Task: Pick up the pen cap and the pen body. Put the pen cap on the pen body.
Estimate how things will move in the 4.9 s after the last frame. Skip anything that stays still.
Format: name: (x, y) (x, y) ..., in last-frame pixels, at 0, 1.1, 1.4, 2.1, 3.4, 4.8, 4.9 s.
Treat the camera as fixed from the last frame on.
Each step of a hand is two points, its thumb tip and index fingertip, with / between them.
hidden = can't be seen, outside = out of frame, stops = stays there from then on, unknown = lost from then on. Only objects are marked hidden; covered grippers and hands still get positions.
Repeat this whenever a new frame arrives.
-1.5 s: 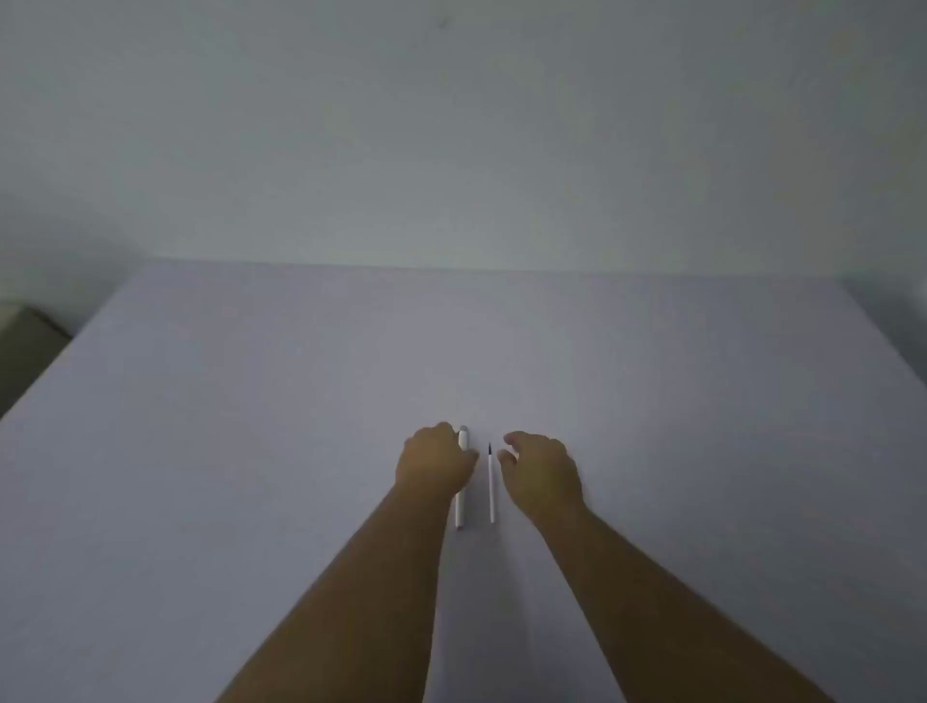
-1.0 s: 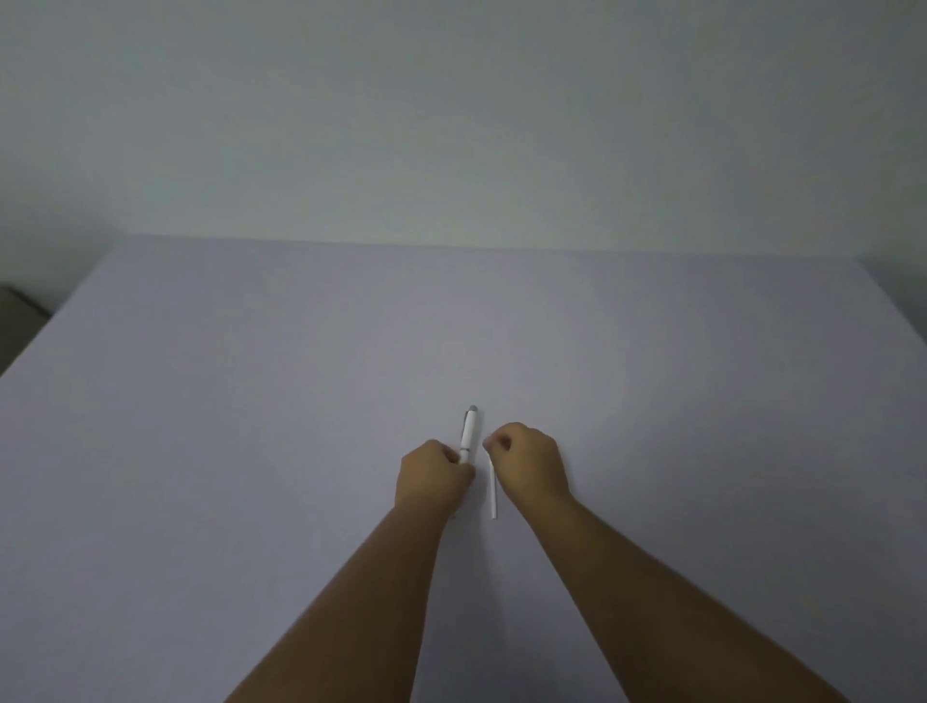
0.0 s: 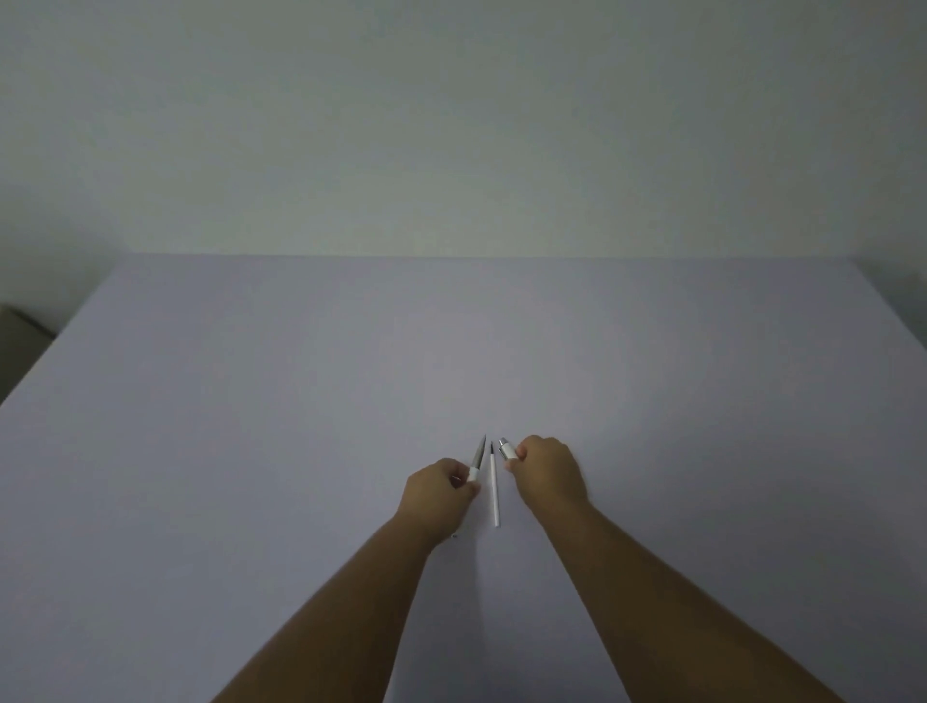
white pen body: (471, 478) (476, 457) (475, 457) (479, 463) (474, 460) stops
silver pen tip section: (479, 452) (488, 443) (488, 446) (491, 451) (495, 440) (508, 415) (515, 404)
left hand: (473, 477)/(469, 474) (468, 452)/(479, 460) (467, 451)/(478, 461) (469, 454)/(477, 465) (463, 453)/(473, 462) (470, 453)/(491, 447) (467, 453)/(490, 448)
right hand: (511, 456)/(520, 458) (483, 427)/(487, 449) (484, 431)/(489, 448) (488, 441)/(489, 444) (492, 437)/(487, 438) (508, 412)/(502, 402) (514, 400)/(512, 390)

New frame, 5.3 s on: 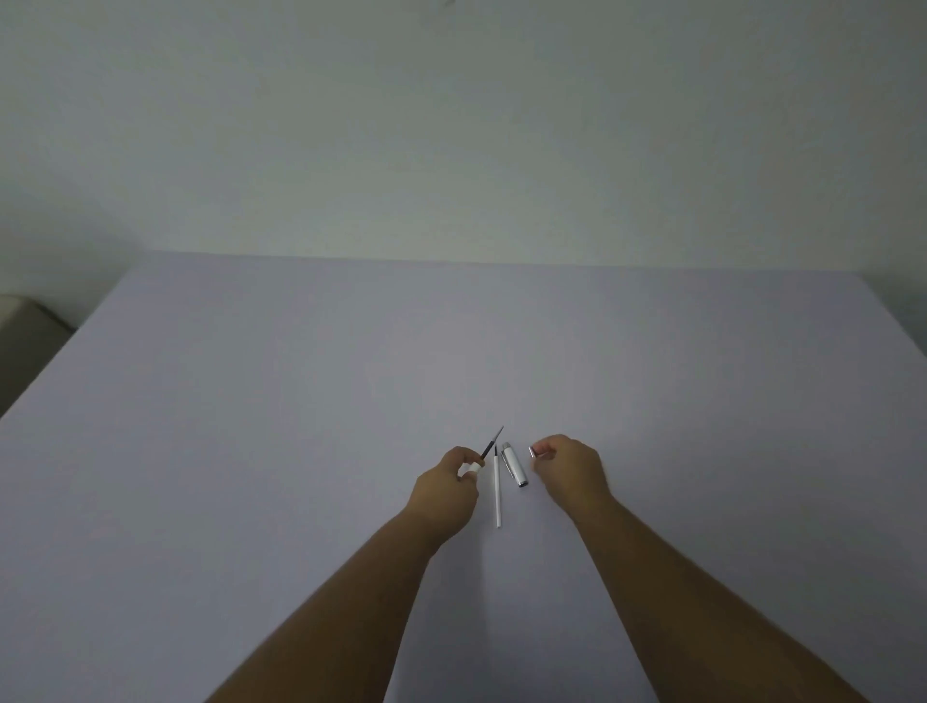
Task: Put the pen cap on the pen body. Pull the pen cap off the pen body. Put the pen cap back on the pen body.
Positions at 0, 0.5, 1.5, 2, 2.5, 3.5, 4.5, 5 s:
white pen body: (471, 470) (474, 465) (486, 464) (479, 468) (476, 464) (441, 476) (466, 476) (471, 470)
clear refill with dark ink: (490, 446) (495, 435) (513, 446) (563, 464) (557, 469) (539, 486) stops
white pen refill: (497, 487) (497, 487) (497, 487) (497, 487) (497, 487) (483, 469) (489, 447) (481, 448)
left hand: (465, 466)/(484, 462) (469, 463)/(487, 459) (482, 463)/(497, 458) (472, 478)/(485, 468) (469, 475)/(480, 465) (442, 482)/(440, 474) (470, 476)/(470, 468) (474, 471)/(483, 447)
right hand: (541, 455)/(534, 448) (530, 457)/(528, 447) (514, 437)/(514, 444) (556, 439)/(554, 457) (550, 450)/(563, 464) (503, 478)/(498, 470) (507, 419)/(507, 430) (544, 429)/(539, 439)

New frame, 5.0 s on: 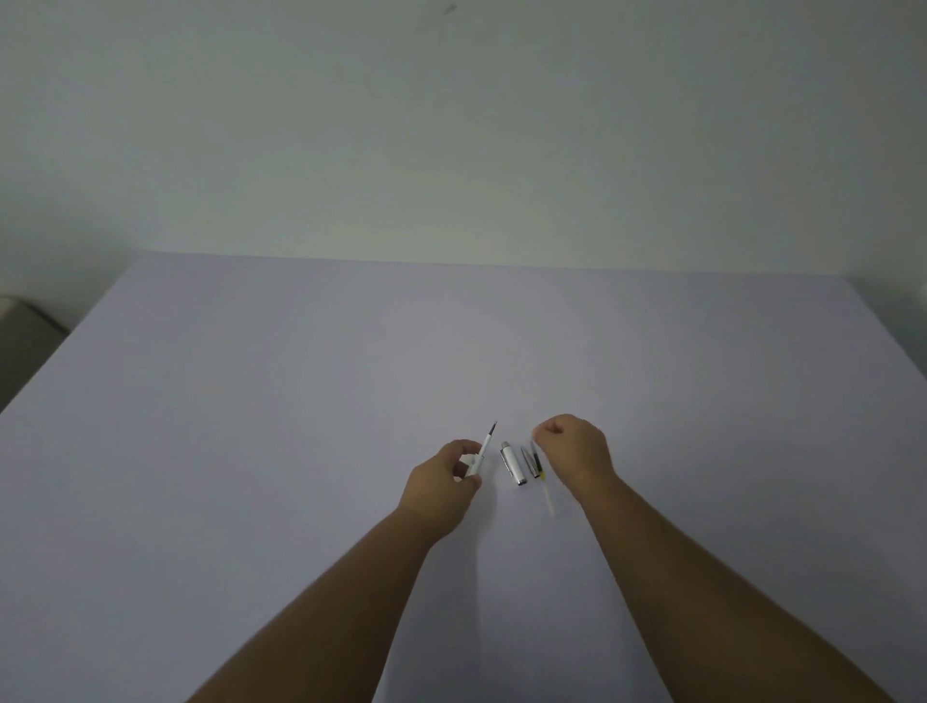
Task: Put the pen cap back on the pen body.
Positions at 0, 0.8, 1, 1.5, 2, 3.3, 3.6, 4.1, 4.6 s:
white pen body: (472, 471) (468, 475) (471, 475) (477, 480) (477, 473) (484, 467) (485, 467) stops
silver pen tip section: (529, 461) (518, 424) (517, 408) (507, 426) (490, 446) (498, 448) (498, 449) (506, 445) (507, 443)
left hand: (475, 471)/(483, 449) (470, 477)/(481, 456) (475, 477)/(485, 454) (480, 481)/(489, 458) (478, 477)/(479, 468) (484, 474)/(482, 464) (487, 476)/(483, 464) (491, 477)/(487, 467) (495, 475)/(491, 466)
right hand: (542, 431)/(538, 441) (523, 422)/(520, 439) (519, 405)/(513, 418) (507, 418)/(507, 431) (491, 434)/(485, 442) (486, 426)/(495, 448) (488, 426)/(502, 448) (488, 431)/(502, 451) (491, 430)/(498, 445)

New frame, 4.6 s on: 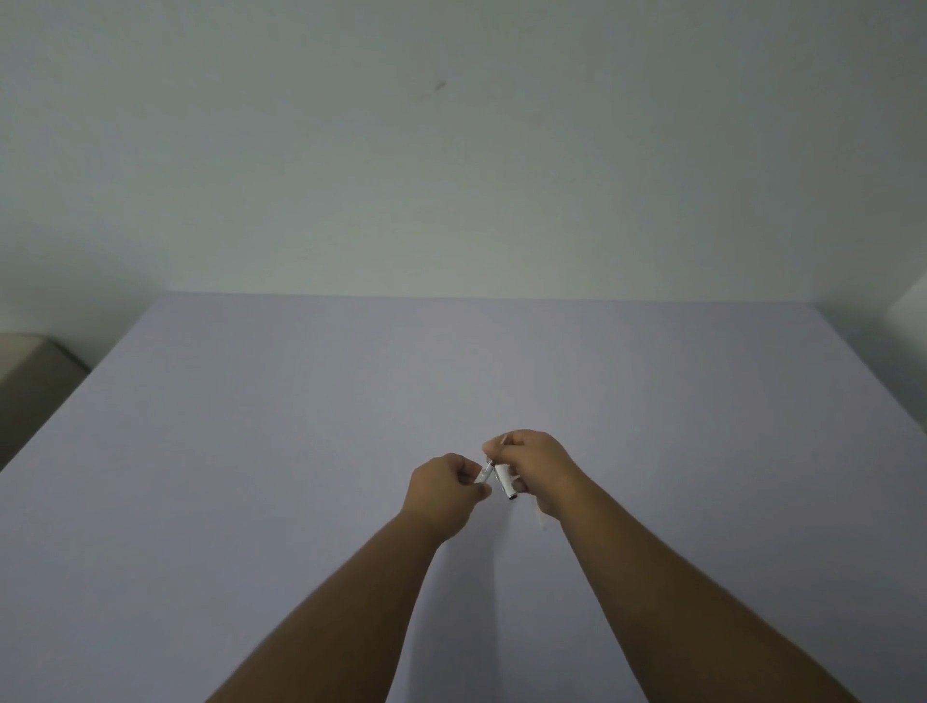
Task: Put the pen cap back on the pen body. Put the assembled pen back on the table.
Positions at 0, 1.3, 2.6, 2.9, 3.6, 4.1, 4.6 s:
white pen body: (482, 477) (466, 485) (474, 498) (476, 500) (484, 506) stops
white pen cap: (507, 481) (507, 481) (488, 459) stops
clear refill with dark ink: (540, 517) (540, 517) hidden hidden (521, 479) stops
left hand: (486, 485)/(482, 476) (473, 491)/(466, 485) (484, 497)/(477, 496) stops
right hand: (481, 443)/(488, 456) (523, 442)/(525, 457) (480, 460)/(479, 468) (482, 460)/(482, 468) (527, 493)/(527, 493) (520, 492)/(520, 495) (513, 490)/(516, 497)

